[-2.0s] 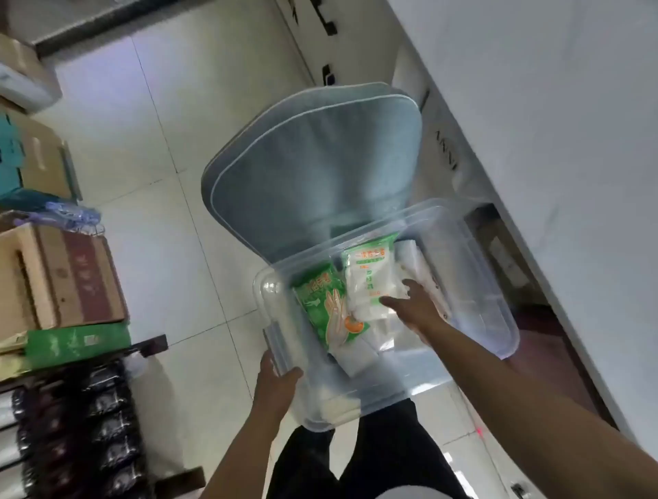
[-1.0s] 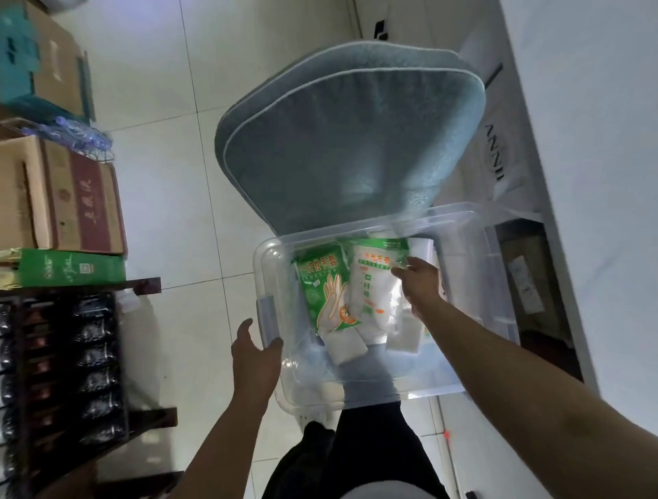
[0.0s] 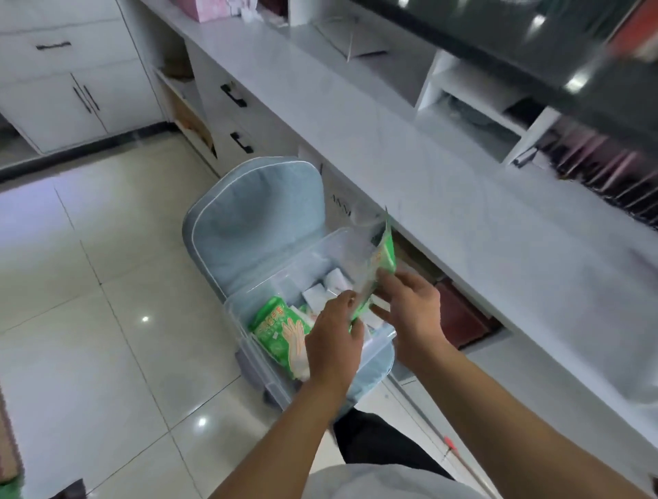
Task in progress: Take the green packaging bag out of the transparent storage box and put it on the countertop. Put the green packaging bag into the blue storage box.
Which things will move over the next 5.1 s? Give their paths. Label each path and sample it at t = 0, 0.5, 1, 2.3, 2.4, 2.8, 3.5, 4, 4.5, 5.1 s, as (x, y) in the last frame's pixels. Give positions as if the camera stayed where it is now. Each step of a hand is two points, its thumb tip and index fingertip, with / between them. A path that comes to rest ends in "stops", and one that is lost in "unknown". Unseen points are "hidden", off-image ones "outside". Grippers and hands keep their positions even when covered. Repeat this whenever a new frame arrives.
green disposable glove pack: (376, 270) (436, 278) (517, 251) (541, 247) stops
green disposable glove pack: (283, 334) (283, 334) (283, 334) (283, 334) (283, 334) (283, 334) (283, 334) (293, 310) (384, 229) (545, 261)
left hand: (355, 319)/(352, 293) (410, 294)/(407, 276) (490, 270)/(492, 241) (409, 265)/(390, 244) (380, 287)/(358, 272) (295, 363)/(258, 366) (268, 364)/(250, 362) (257, 339)/(246, 323) (351, 252)/(348, 229) (498, 271)/(518, 245)
right hand: (379, 273)/(375, 275) (480, 314)/(473, 281) (546, 281)/(553, 251) (489, 230)/(481, 215) (458, 244)/(448, 230) (346, 330)/(344, 321) (295, 326)/(295, 326) (309, 306)/(308, 308) (414, 240)/(407, 244) (553, 287)/(565, 264)

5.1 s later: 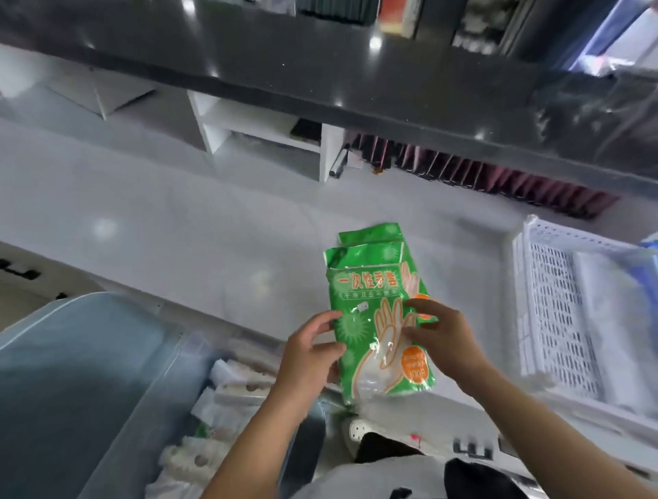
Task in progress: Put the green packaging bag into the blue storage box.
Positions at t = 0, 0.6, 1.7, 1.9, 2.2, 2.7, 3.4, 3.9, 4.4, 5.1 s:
green disposable glove pack: (389, 247) (389, 247) (398, 272) (423, 285) (515, 384) outside outside outside outside outside
green disposable glove pack: (378, 321) (395, 262) (411, 270) (436, 281) (538, 396) outside outside outside outside outside
left hand: (343, 347)/(347, 313) (367, 298)/(368, 269) (396, 299)/(382, 278) (409, 321)/(391, 292) (466, 416)/(461, 368) outside/(640, 488) outside outside outside outside
right hand: (403, 331)/(402, 303) (400, 294)/(401, 256) (400, 251)/(402, 229) (458, 284)/(464, 261) (582, 438)/(562, 396) outside outside outside outside outside

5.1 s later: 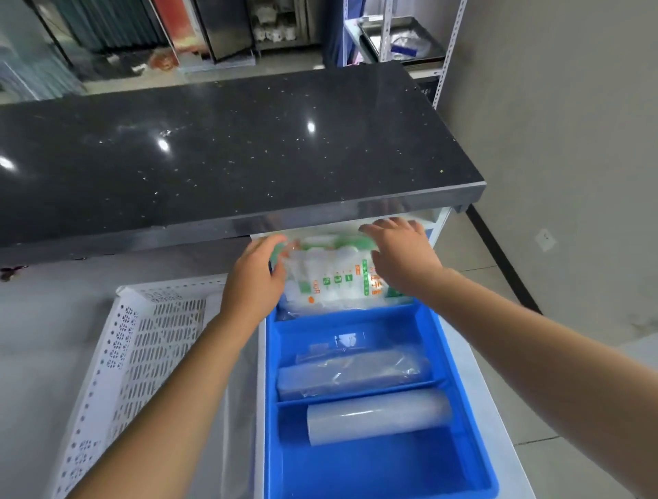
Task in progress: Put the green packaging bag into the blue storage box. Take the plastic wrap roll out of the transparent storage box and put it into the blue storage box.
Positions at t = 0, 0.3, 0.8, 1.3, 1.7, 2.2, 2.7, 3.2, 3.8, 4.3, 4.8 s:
left hand: (277, 262)/(286, 238) (317, 305)/(302, 268) (193, 428)/(180, 387) outside outside outside outside outside outside outside outside
right hand: (379, 251)/(361, 224) (349, 291)/(351, 252) (257, 385)/(262, 333) (251, 395)/(242, 356) (253, 382)/(243, 346) (237, 427)/(243, 368) outside outside outside outside outside

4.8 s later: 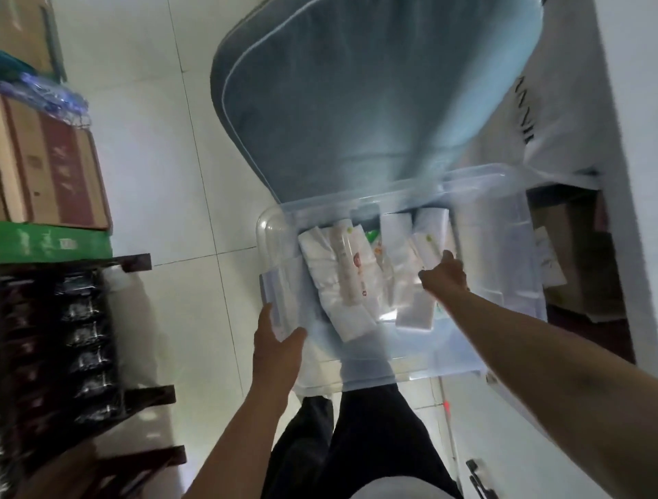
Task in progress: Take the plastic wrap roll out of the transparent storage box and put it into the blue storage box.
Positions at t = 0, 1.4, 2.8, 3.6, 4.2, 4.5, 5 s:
plastic wrap roll with printed label: (432, 262) (276, 349) outside outside outside outside outside
plastic wrap roll with printed label: (349, 262) (346, 261) outside outside outside outside outside
left hand: (302, 326)/(271, 298) (288, 348)/(273, 334) outside outside unknown
right hand: (424, 278)/(441, 259) (333, 259)/(349, 259) outside outside outside outside outside

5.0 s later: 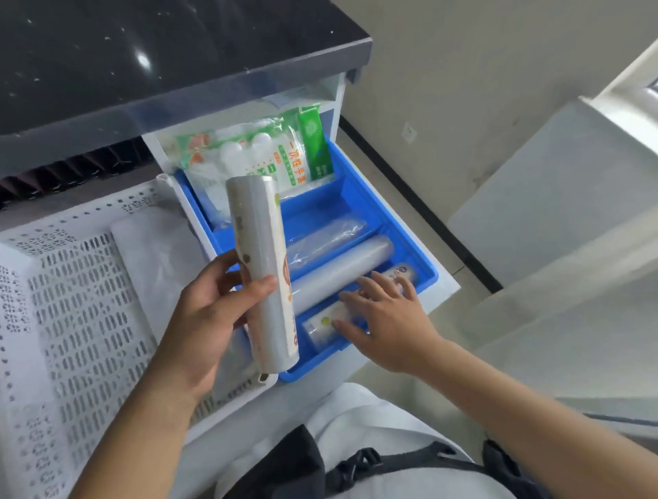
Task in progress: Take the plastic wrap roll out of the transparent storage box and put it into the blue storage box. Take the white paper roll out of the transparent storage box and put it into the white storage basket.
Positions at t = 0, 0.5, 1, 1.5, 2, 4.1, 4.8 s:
plastic wrap roll with printed label: (263, 274) (352, 275) (349, 271) (349, 261) stops
plastic wrap roll with printed label: (358, 306) (375, 305) stops
left hand: (268, 280)/(265, 252) (368, 289)/(352, 264) (377, 285)/(361, 249) (417, 406)/(380, 354) outside outside outside
right hand: (335, 318)/(338, 294) (418, 310)/(421, 281) (425, 329)/(424, 294) (441, 381)/(418, 339) outside outside outside

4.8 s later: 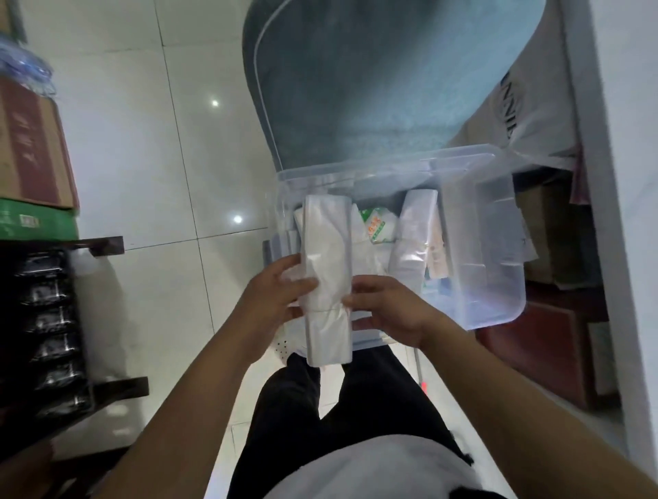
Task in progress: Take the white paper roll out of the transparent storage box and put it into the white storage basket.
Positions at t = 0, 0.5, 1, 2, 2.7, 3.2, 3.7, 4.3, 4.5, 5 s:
folded bundle of white plastic bags: (328, 280) (290, 286) (306, 295) outside outside outside outside outside outside outside
folded bundle of white plastic bags: (362, 245) (362, 245) (354, 248) outside outside outside outside outside outside outside
left hand: (317, 282)/(310, 256) (292, 291)/(281, 272) (306, 302)/(293, 281) outside/(351, 478) outside outside outside outside unknown
right hand: (342, 303)/(333, 296) (352, 247)/(358, 246) (361, 244)/(361, 241) outside outside outside outside outside outside outside

